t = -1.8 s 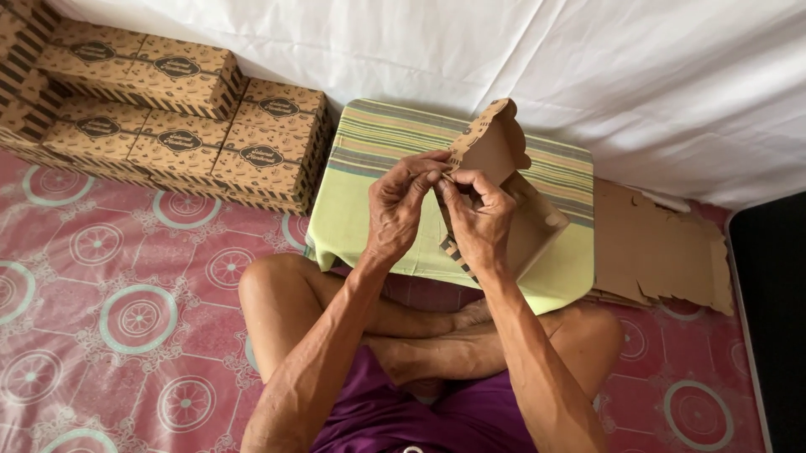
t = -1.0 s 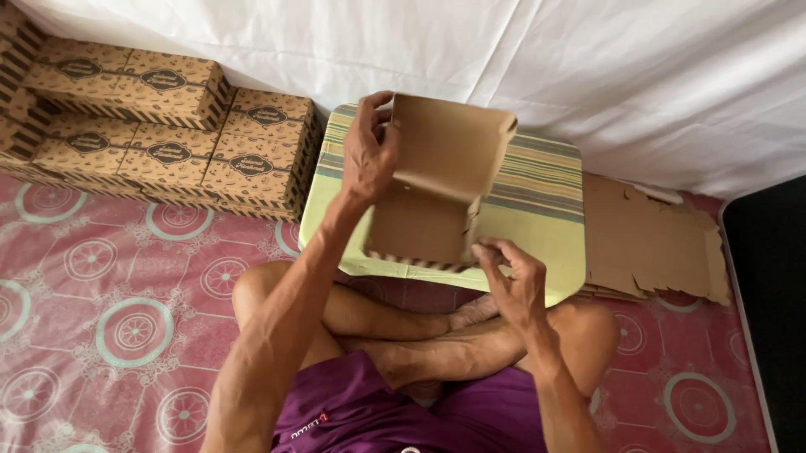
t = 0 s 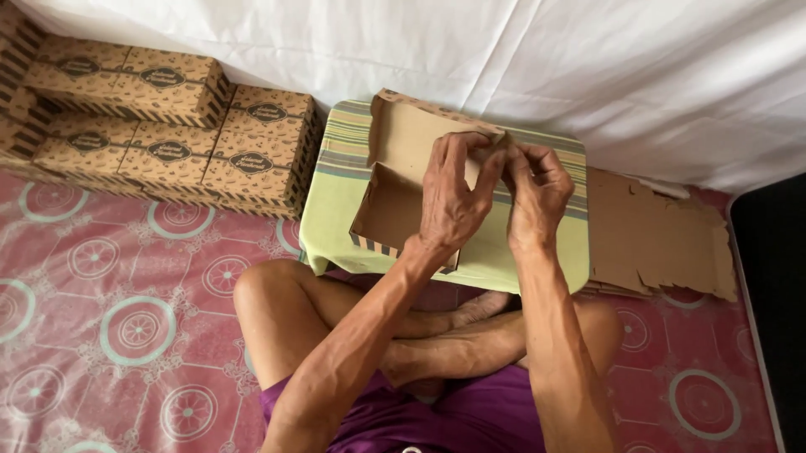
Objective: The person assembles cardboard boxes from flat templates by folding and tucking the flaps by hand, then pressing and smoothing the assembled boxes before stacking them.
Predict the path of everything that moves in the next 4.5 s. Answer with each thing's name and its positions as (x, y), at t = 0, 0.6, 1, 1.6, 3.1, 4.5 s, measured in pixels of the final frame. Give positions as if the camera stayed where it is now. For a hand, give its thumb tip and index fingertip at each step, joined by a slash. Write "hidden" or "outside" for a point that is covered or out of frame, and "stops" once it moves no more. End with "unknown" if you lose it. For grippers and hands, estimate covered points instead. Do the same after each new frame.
printed brown cardboard box: (422, 186) (420, 187) (420, 186) (421, 188) (443, 181) (443, 181)
left hand: (503, 156)/(490, 140) (491, 155)/(491, 159) (490, 155)/(487, 162) (488, 156)/(487, 158) (389, 115)/(388, 122) (391, 127)/(381, 135)
right hand: (512, 151)/(513, 151) (508, 155)/(509, 155) (503, 155)/(504, 156) (502, 162)/(502, 157) (523, 126)/(517, 119) (512, 130)/(519, 141)

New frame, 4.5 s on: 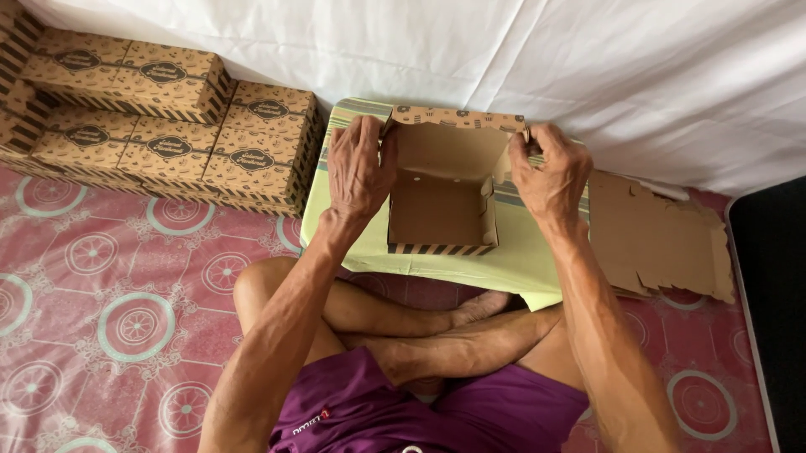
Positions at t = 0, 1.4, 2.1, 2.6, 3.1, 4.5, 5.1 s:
printed brown cardboard box: (447, 182) (449, 210) (448, 223) stops
left hand: (395, 127)/(385, 135) (385, 180)/(386, 178) (387, 241)/(413, 221) (385, 258)/(406, 232) (381, 263)/(400, 235) (402, 260)/(404, 236) (398, 214)/(392, 214)
right hand: (518, 131)/(525, 143) (525, 193)/(526, 192) (510, 244)/(510, 236) (512, 250)/(506, 242) (500, 264)/(492, 238) (454, 258)/(457, 237) (450, 258)/(456, 225)

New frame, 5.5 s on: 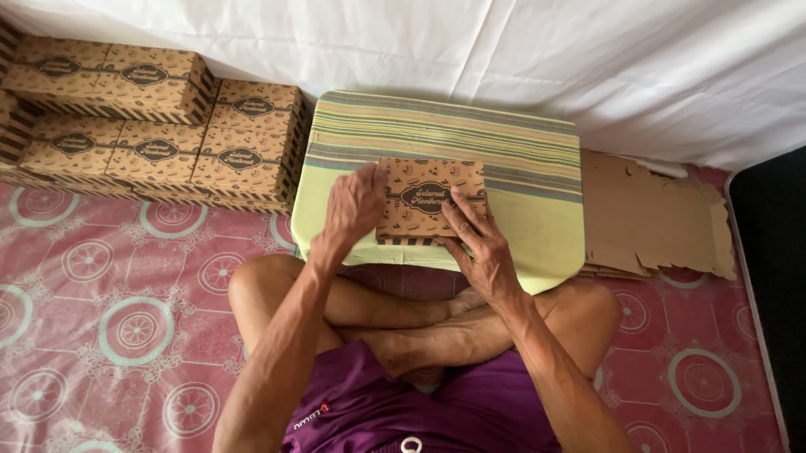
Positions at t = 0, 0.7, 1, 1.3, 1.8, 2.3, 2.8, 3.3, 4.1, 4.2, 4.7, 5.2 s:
printed brown cardboard box: (431, 200) (432, 200) (432, 200) (430, 200) (431, 200) (429, 203) (333, 210) (316, 209) (316, 213) (301, 215) (213, 128) (237, 95)
left hand: (379, 164)/(377, 193) (384, 199)/(377, 226) (381, 228)/(370, 252) (414, 241)/(406, 195) (376, 240)/(385, 210) (381, 256)/(371, 226) (311, 254)/(285, 252) (323, 241)/(310, 257) (319, 247)/(307, 264) (305, 250)/(297, 267) (224, 146)/(239, 168) (244, 109)/(228, 137)
right hand: (441, 238)/(443, 207) (441, 237)/(443, 204) (441, 237)/(444, 205) (453, 234)/(443, 201) (484, 243)/(480, 211) (461, 252)/(491, 217) (369, 276)/(382, 230) (360, 275)/(359, 230) (438, 220)/(447, 190) (438, 215)/(447, 187) stops

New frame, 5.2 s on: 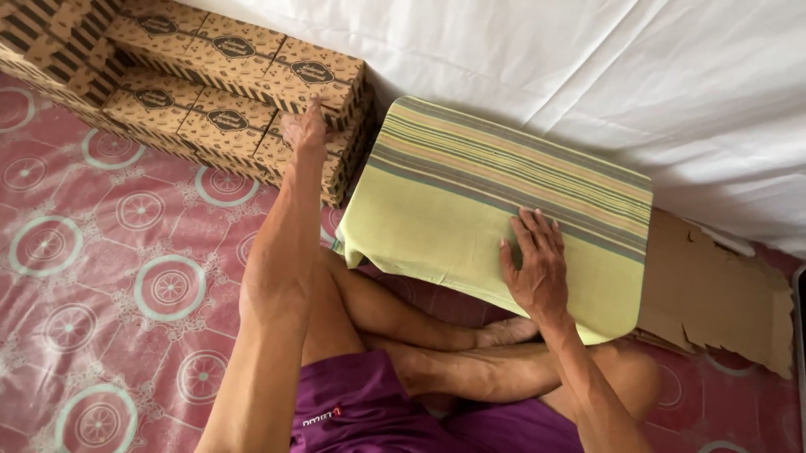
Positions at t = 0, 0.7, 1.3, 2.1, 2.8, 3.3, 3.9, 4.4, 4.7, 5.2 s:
left hand: (318, 94)/(296, 117) (466, 196)/(448, 156) (467, 209)/(455, 173) stops
right hand: (502, 241)/(511, 220) (513, 239)/(525, 215) (629, 289)/(629, 266) (637, 324)/(633, 307) (636, 323)/(633, 304) (645, 322)/(633, 304) (604, 312)/(615, 279) (621, 324)/(623, 319) (633, 323)/(641, 318) (657, 316)/(655, 314)

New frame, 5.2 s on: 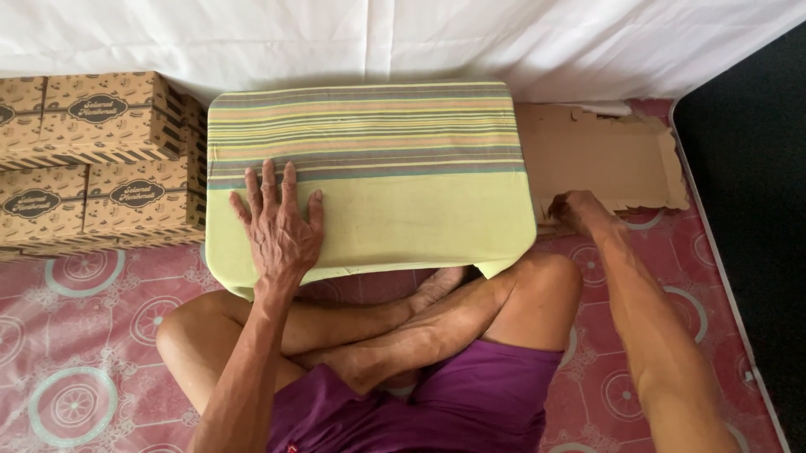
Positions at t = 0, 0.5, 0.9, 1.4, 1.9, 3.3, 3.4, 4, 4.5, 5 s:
flat cardboard box template: (589, 157) (595, 153) (596, 115) (469, 126) (348, 190) (355, 217) (355, 217) (367, 206) stops
left hand: (318, 195)/(290, 167) (319, 195)/(291, 167) (319, 196)/(290, 167) (316, 194)/(293, 170) (171, 218)/(167, 208) (285, 305)/(303, 288) (284, 305)/(304, 290) (285, 306)/(301, 290) (281, 303)/(301, 289) (282, 300)/(301, 289)
right hand: (549, 210)/(550, 208) (596, 186)/(594, 182) (680, 97)/(681, 100) (448, 143)/(440, 149) (296, 272)/(282, 251) (469, 252)/(467, 236) (491, 203)/(495, 191) (483, 132)/(483, 120) (481, 139)/(479, 128) (488, 141)/(480, 123)

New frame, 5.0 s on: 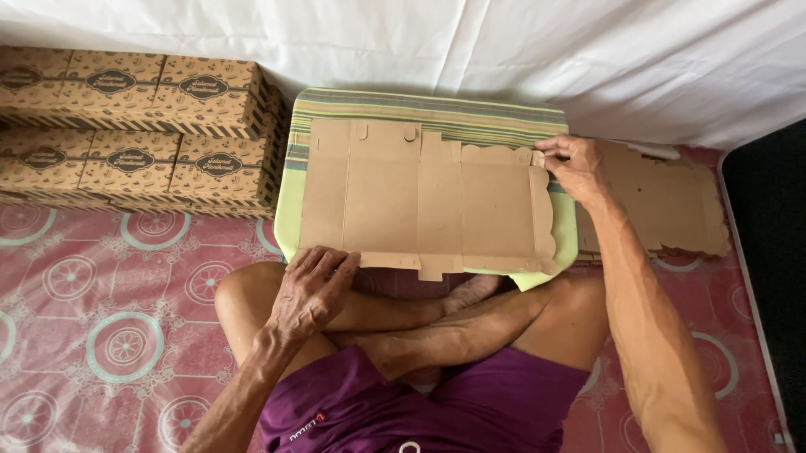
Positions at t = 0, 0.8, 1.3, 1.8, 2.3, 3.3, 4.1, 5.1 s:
flat cardboard box template: (422, 200) (424, 197) (426, 198) (424, 204) (418, 208) (420, 190) (417, 183) (419, 195)
left hand: (342, 265)/(360, 259) (344, 264)/(361, 255) (346, 269)/(365, 257) (345, 256)/(362, 245) (360, 233)/(369, 220) (355, 212)/(391, 194) (361, 216)/(419, 195) (352, 171)/(404, 164)
right hand: (539, 162)/(534, 145) (490, 286)/(481, 249) (463, 263)/(461, 257) (469, 257)/(472, 257) (465, 233)/(468, 246) (483, 274)/(480, 274) (547, 209)/(532, 204) (516, 170)/(516, 167)

